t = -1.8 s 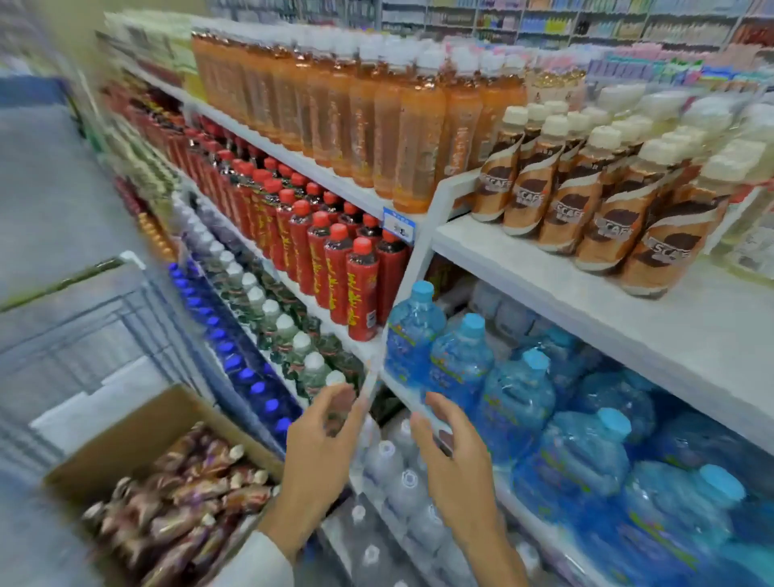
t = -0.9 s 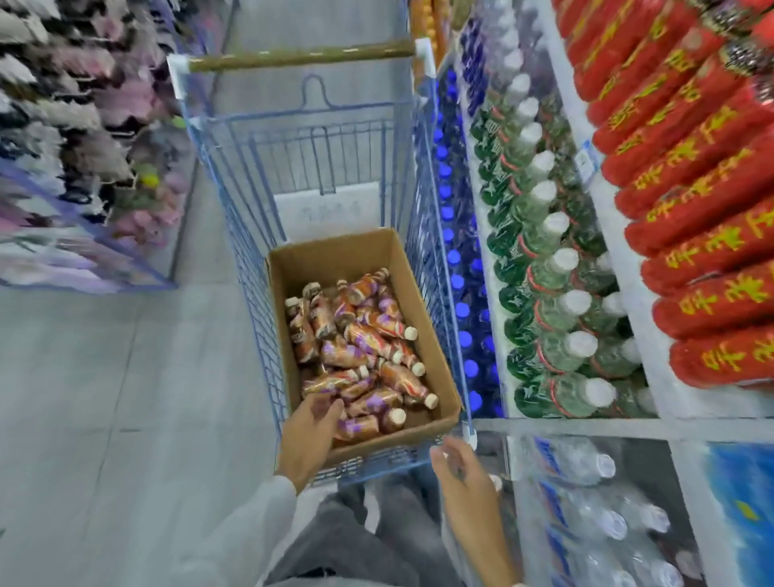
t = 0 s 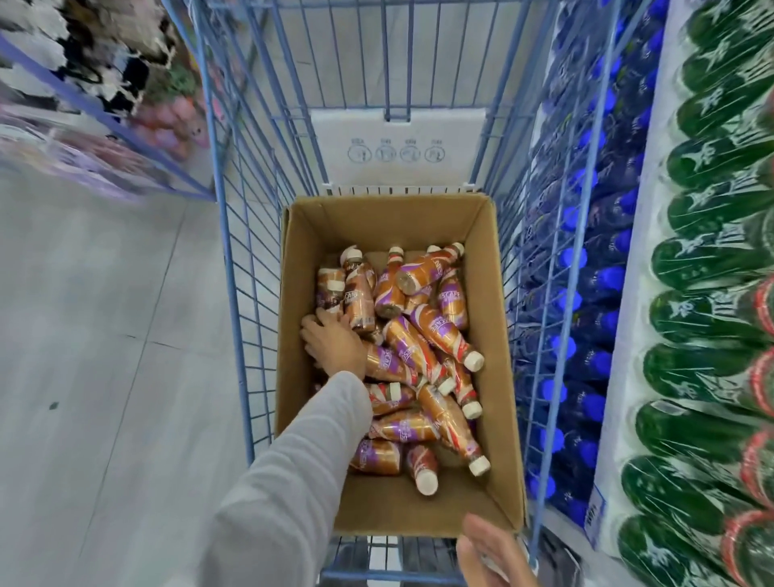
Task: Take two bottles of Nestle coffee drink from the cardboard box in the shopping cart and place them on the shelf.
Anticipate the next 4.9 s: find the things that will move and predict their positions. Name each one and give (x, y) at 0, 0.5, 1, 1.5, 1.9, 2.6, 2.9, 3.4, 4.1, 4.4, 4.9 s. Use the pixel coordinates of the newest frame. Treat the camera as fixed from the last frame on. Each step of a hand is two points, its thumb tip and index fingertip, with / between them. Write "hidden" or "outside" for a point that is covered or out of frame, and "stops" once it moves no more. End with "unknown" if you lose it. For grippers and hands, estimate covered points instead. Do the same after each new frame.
brown Nescafe coffee bottle: (330, 317) (333, 317) (299, 354) (257, 390) (223, 400) hidden hidden hidden hidden hidden hidden
brown Nescafe coffee bottle: (359, 298) (359, 298) (359, 298) (359, 283) (349, 308) outside hidden hidden hidden hidden hidden
left hand: (342, 317)/(322, 313) (339, 320)/(320, 311) (317, 338)/(297, 310) (263, 366)/(259, 338) (228, 366)/(235, 345) outside unknown
right hand: (452, 558)/(446, 536) (507, 569)/(508, 548) (408, 379)/(407, 374) (344, 295)/(375, 277) (327, 305)/(359, 310) outside unknown

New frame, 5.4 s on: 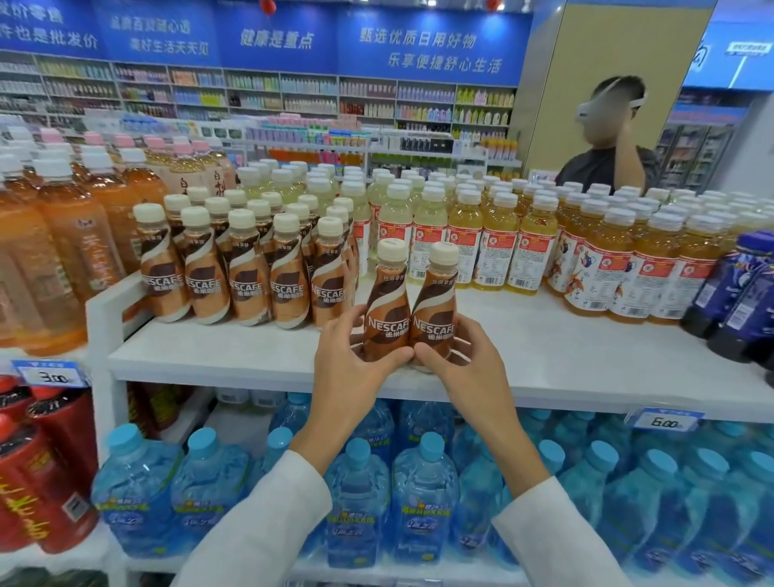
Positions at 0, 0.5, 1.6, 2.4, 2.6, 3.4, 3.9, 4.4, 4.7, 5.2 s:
brown Nescafe coffee bottle: (387, 303) (242, 301) (134, 282) stops
brown Nescafe coffee bottle: (434, 307) (292, 302) (189, 284) stops
left hand: (411, 347)/(370, 302) (266, 341)/(222, 311) (158, 321)/(119, 304) (160, 336)/(124, 319) (157, 383)/(126, 367) outside outside outside outside outside
right hand: (415, 348)/(439, 314) (275, 343)/(297, 312) (167, 323)/(209, 298) (178, 341)/(225, 304) (177, 392)/(205, 349) outside outside outside outside outside

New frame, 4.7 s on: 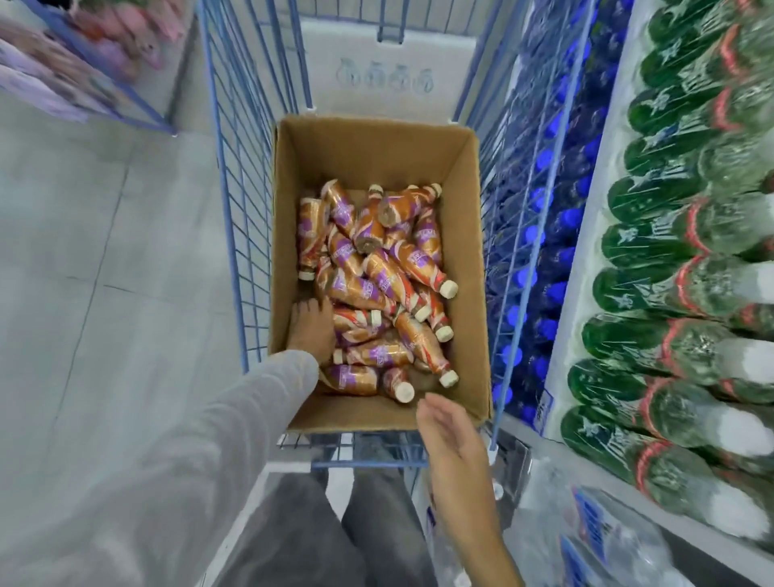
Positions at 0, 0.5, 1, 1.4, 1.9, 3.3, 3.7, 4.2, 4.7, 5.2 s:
purple-label Nescafe bottle: (345, 320) (321, 318) (267, 348) (257, 359) (338, 399) hidden hidden hidden hidden hidden
purple-label Nescafe bottle: (359, 290) (359, 290) (348, 294) (358, 328) (461, 409) hidden hidden hidden hidden hidden
left hand: (332, 332)/(322, 304) (346, 344)/(317, 330) (294, 359)/(270, 343) (282, 369)/(260, 348) (384, 471)/(353, 403) unknown
right hand: (422, 407)/(420, 396) (413, 349)/(411, 344) (328, 295)/(367, 284) (326, 308)/(347, 310) (430, 432)/(459, 378) unknown

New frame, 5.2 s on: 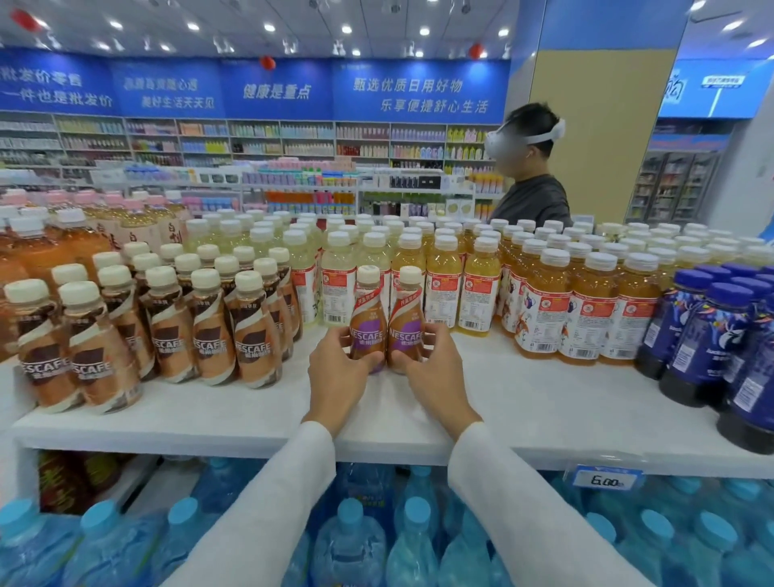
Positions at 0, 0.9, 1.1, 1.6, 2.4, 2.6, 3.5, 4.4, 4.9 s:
purple-label Nescafe bottle: (368, 320) (362, 300) stops
purple-label Nescafe bottle: (406, 321) (397, 302) stops
left hand: (386, 352)/(356, 329) (377, 332)/(350, 311) (377, 332)/(348, 311) (359, 374)/(332, 360) outside outside outside outside unknown
right hand: (391, 353)/(415, 327) (384, 334)/(408, 311) (383, 334)/(409, 310) (407, 388)/(424, 361) outside outside outside outside outside

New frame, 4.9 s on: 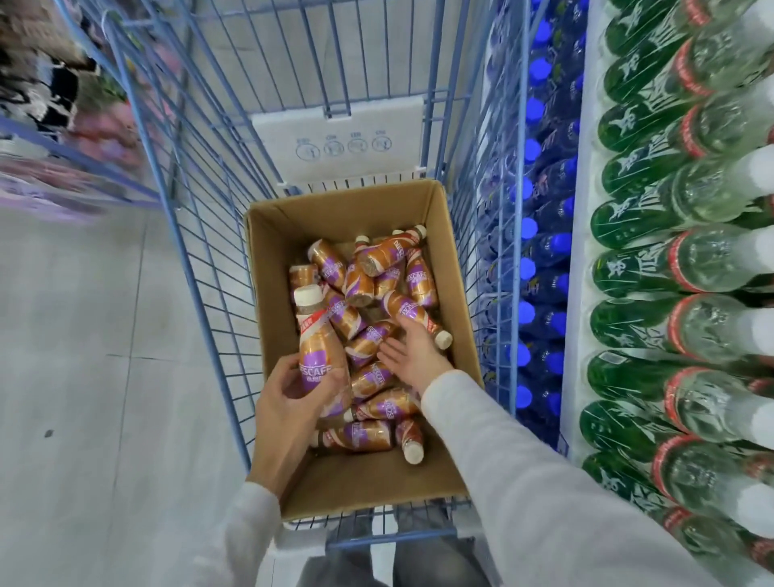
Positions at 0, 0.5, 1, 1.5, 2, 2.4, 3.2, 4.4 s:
purple-label Nescafe bottle: (321, 353) (306, 405) (306, 501) hidden hidden hidden hidden hidden
purple-label Nescafe bottle: (414, 317) (412, 327) (463, 466) outside hidden hidden hidden hidden
left hand: (337, 372)/(316, 356) (326, 423)/(301, 402) (333, 554)/(319, 488) outside unknown
right hand: (392, 313)/(394, 327) (395, 308)/(394, 324) (430, 514)/(457, 447) outside unknown

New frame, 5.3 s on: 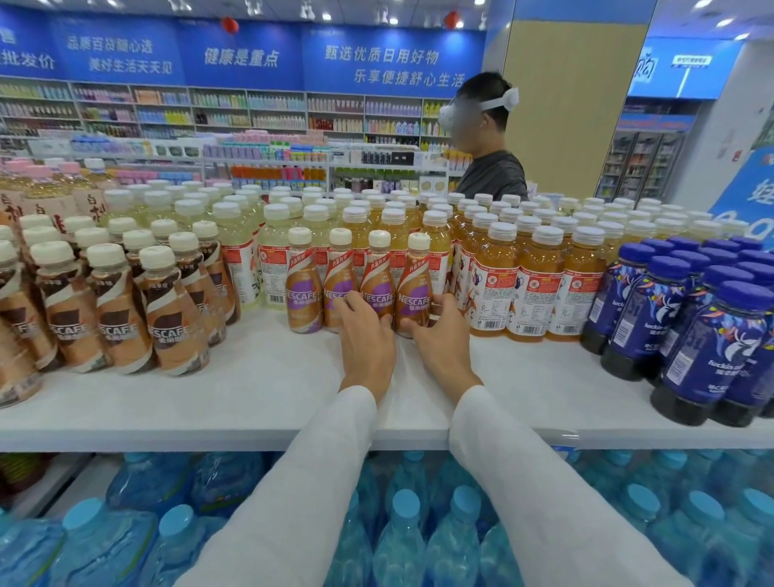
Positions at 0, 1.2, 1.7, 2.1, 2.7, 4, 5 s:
left hand: (384, 314)/(363, 296) (322, 412)/(317, 399) outside unknown
right hand: (401, 320)/(426, 298) (426, 408)/(426, 383) outside outside outside outside outside

